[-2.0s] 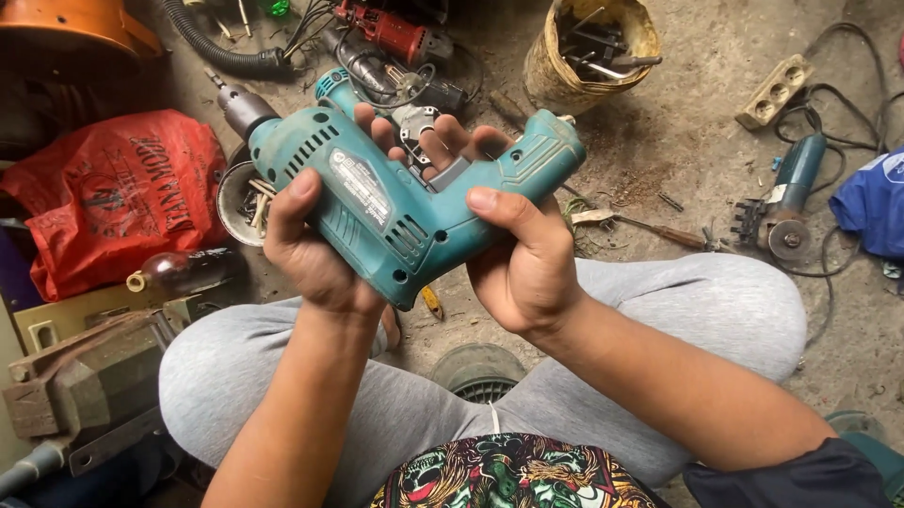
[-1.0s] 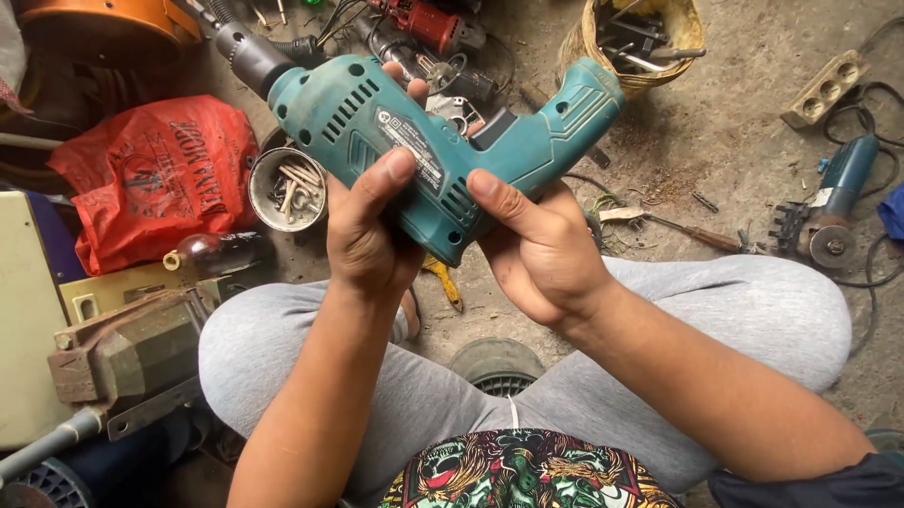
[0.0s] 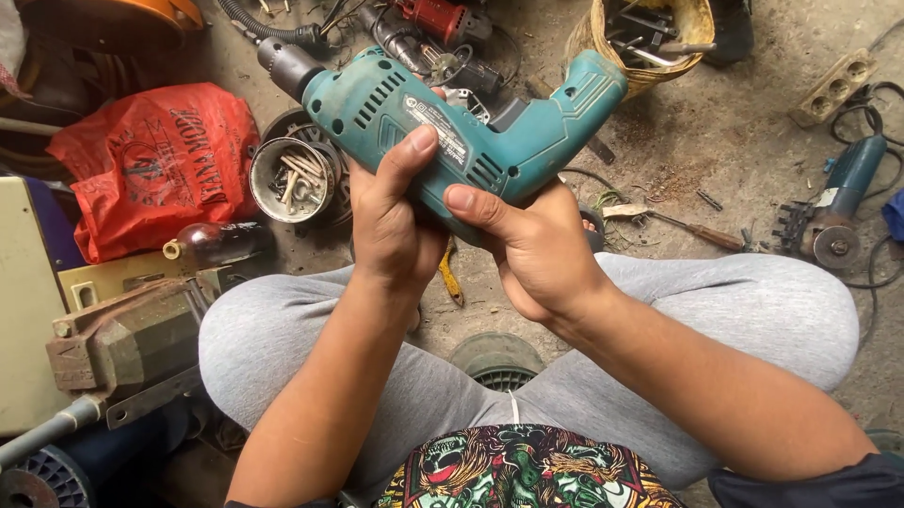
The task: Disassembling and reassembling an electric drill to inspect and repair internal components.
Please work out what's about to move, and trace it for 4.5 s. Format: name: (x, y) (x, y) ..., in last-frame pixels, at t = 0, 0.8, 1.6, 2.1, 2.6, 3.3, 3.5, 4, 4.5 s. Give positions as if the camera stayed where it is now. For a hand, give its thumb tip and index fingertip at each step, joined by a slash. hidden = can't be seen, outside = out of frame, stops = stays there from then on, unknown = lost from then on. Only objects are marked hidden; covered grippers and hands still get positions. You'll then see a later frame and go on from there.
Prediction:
teal electric drill body: (435, 144) (403, 146) (406, 146) (422, 170) (429, 151) (407, 190) (443, 196) (453, 203) (449, 207)
teal drill housing cover half: (466, 147) (427, 144) (424, 144) (454, 182) (466, 155) (439, 185) (474, 194) (475, 193) (472, 201)
left hand: (424, 144)/(405, 89) (395, 142)/(380, 104) (403, 145)/(395, 115) (446, 184)/(435, 127) (357, 155)/(392, 89) (387, 149)/(406, 147) (435, 162)/(444, 153) (447, 172)/(458, 137) (436, 173)/(451, 134)
right hand: (460, 203)/(455, 163) (504, 125)/(473, 130) (517, 143)/(480, 160) (462, 285)/(465, 114) (467, 279)/(459, 110) (422, 250)/(416, 165) (519, 156)/(473, 110) (464, 211)/(476, 106) (463, 211)/(485, 105)

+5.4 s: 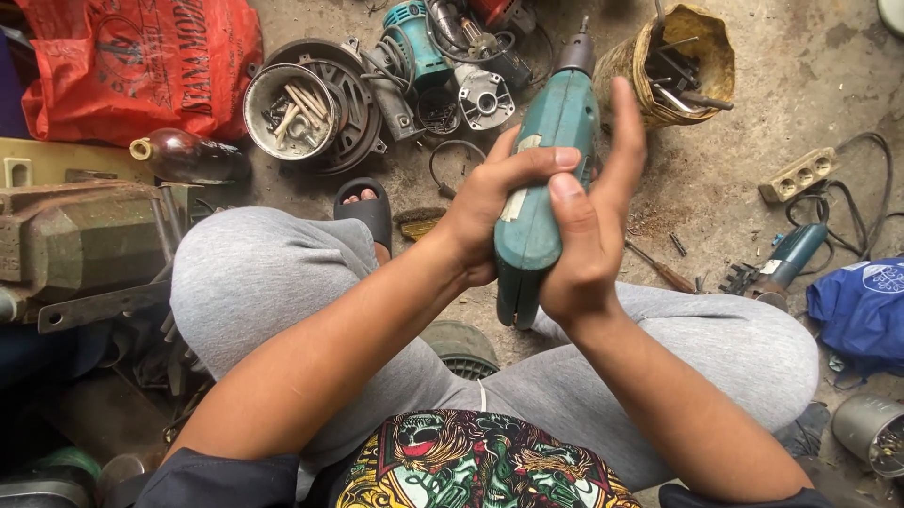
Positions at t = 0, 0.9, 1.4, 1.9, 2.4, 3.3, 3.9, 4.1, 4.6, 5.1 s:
teal electric drill body: (540, 176) (469, 136) (470, 136) (496, 146) (489, 165) (490, 157) (485, 146) (486, 155) (497, 150) (493, 141)
teal drill housing cover half: (564, 181) (500, 155) (501, 155) (534, 167) (509, 196) (527, 176) (523, 166) (519, 180) (520, 183) (518, 171)
left hand: (556, 164)/(559, 123) (452, 97)/(500, 83) (449, 97)/(501, 83) (450, 99)/(528, 80) (405, 71)/(539, 40) (402, 77)/(527, 76) (388, 76)/(507, 61) (387, 77)/(506, 43) (403, 52)/(538, 49) (392, 60)/(524, 63)
right hand: (556, 185)/(608, 83) (495, 267)/(487, 206) (500, 262)/(488, 198) (529, 282)/(558, 184) (523, 303)/(559, 188) (551, 285)/(572, 173) (549, 272)/(563, 169) (540, 287)/(565, 180) (530, 252)/(568, 170) (542, 261)/(566, 157)

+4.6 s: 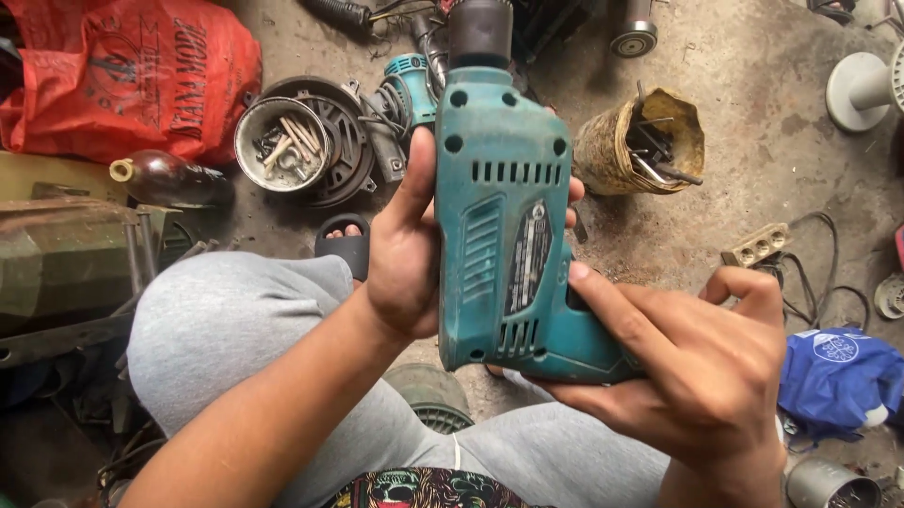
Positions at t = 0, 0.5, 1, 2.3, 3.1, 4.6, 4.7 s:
teal electric drill body: (501, 243) (496, 227) (497, 238) (510, 277) (491, 253) (480, 253) (482, 255)
teal drill housing cover half: (523, 279) (519, 261) (529, 263) (660, 291) (650, 454) (597, 441) (606, 434)
left hand: (413, 134)/(552, 147) (399, 137)/(535, 155) (420, 188)/(509, 164) (445, 193)/(532, 205) (394, 168)/(510, 180) (386, 164)/(509, 187) (386, 168)/(504, 185)
right hand: (525, 346)/(572, 271) (534, 351)/(568, 252) (497, 327)/(573, 175) (640, 258)/(651, 176) outside/(550, 385) (558, 506)/(521, 354) outside/(523, 347)

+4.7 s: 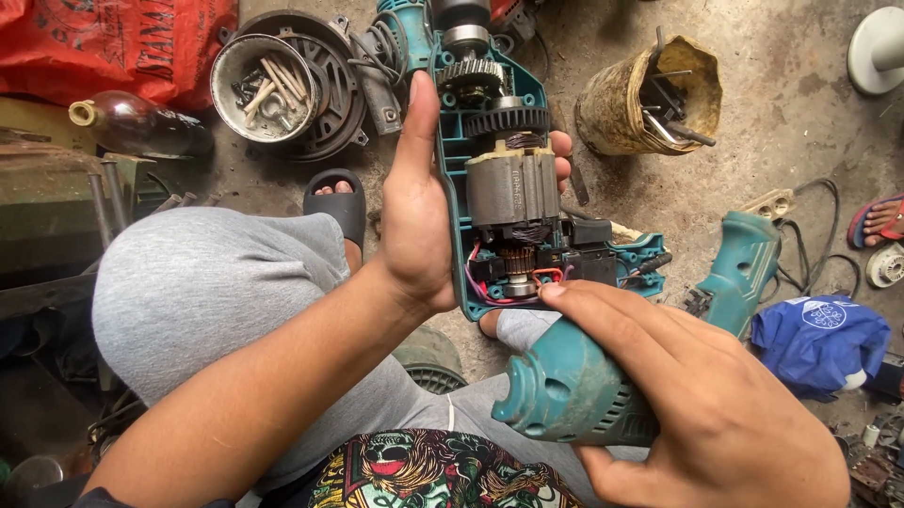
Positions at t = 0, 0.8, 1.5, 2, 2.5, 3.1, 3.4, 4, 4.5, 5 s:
teal drill housing cover half: (638, 381) (660, 376) (656, 378) (690, 371) (684, 368) (678, 368) (684, 371) (688, 370) (696, 372) (702, 361)
left hand: (408, 84)/(540, 109) (412, 81)/(545, 103) (422, 82)/(547, 103) (418, 83)/(546, 104) (416, 80)/(538, 105) (424, 82)/(542, 110) (407, 76)/(536, 99) (418, 81)/(543, 105) (427, 88)/(541, 110) (425, 88)/(544, 112)
right hand: (592, 459)/(552, 291) (620, 458)/(573, 295) (624, 469)/(573, 336) (656, 453)/(611, 330) (649, 436)/(604, 315) (644, 444)/(595, 333) (652, 441)/(608, 326) (654, 437)/(609, 325) (662, 446)/(613, 333) (664, 435)/(616, 318)

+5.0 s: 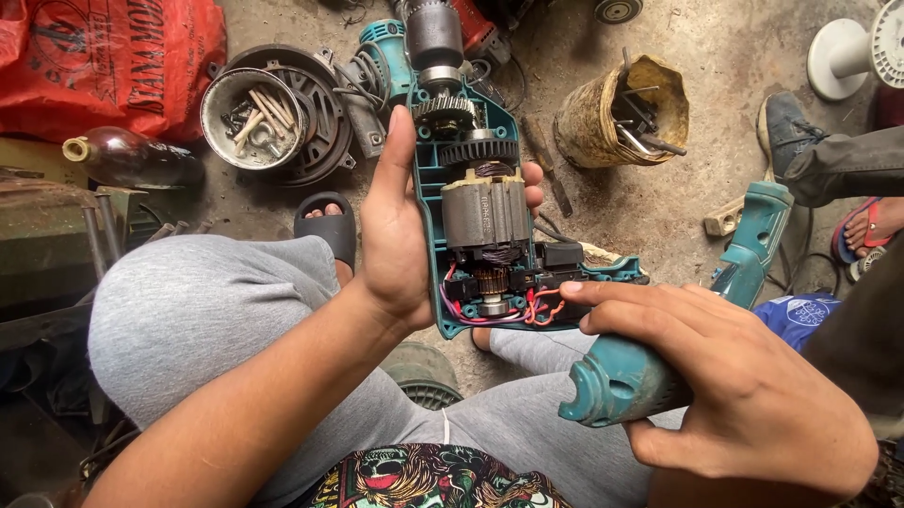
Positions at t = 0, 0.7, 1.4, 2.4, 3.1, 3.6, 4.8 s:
teal electric drill body: (486, 213) (486, 216) (494, 224) (515, 244) (515, 256) (499, 250) (511, 243)
teal drill housing cover half: (671, 360) (683, 349) (835, 293) (739, 270) (619, 247) (555, 252) (538, 229)
left hand: (391, 117)/(505, 133) (400, 120)/(508, 142) (419, 125)/(509, 143) (457, 144)/(532, 159) (469, 165)/(538, 172) (462, 166)/(534, 162) (458, 168)/(536, 169)
right hand: (643, 434)/(587, 323) (639, 434)/(612, 316) outside/(897, 107) (840, 199)/(732, 107) (623, 173)/(650, 122) (538, 164)/(585, 135) (517, 210)/(550, 135)

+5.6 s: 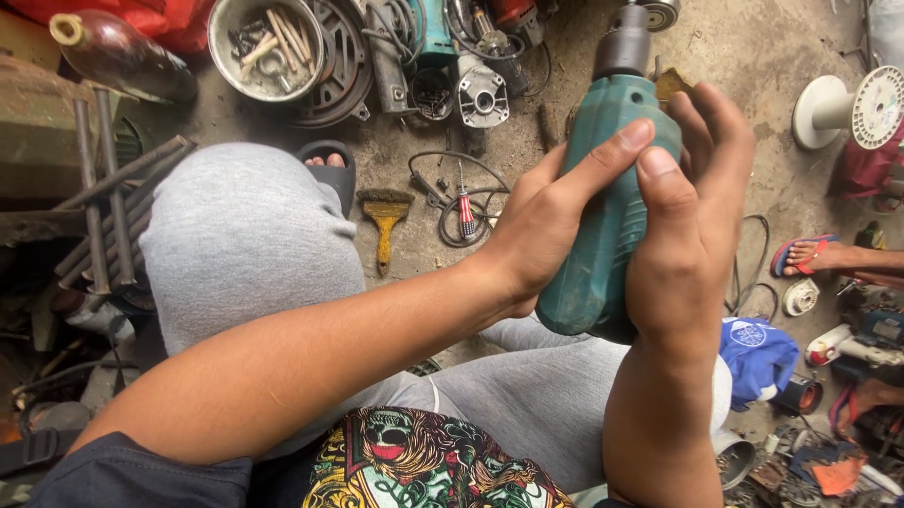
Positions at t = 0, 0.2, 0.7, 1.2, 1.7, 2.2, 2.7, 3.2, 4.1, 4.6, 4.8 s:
teal electric drill body: (600, 212) (593, 201) (596, 174) (620, 163) (618, 163) (615, 158) (614, 163) (619, 163) (600, 146) (627, 152) (625, 151)
teal drill housing cover half: (633, 226) (626, 226) (611, 201) (632, 192) (632, 192) (627, 190) (627, 193) (628, 187) (613, 170) (640, 164) (638, 163)
left hand: (615, 137)/(643, 151) (626, 144)/(635, 161) (568, 48)/(639, 84) (636, 79)/(656, 82) (626, 85)/(654, 87) (619, 90)/(655, 82) (642, 133)/(647, 92) (632, 129)/(663, 118) (621, 94)/(657, 91) (601, 70)/(642, 75) (601, 64)/(637, 72)
right hand: (654, 170)/(696, 92) (697, 181)/(716, 100) (602, 303)/(672, 204) (627, 261)/(692, 186) (609, 250)/(678, 175) (617, 234)/(682, 169) (629, 229)/(692, 165) (612, 220)/(660, 160) (607, 222)/(651, 187) (675, 259)/(741, 217) (672, 250)/(731, 213)

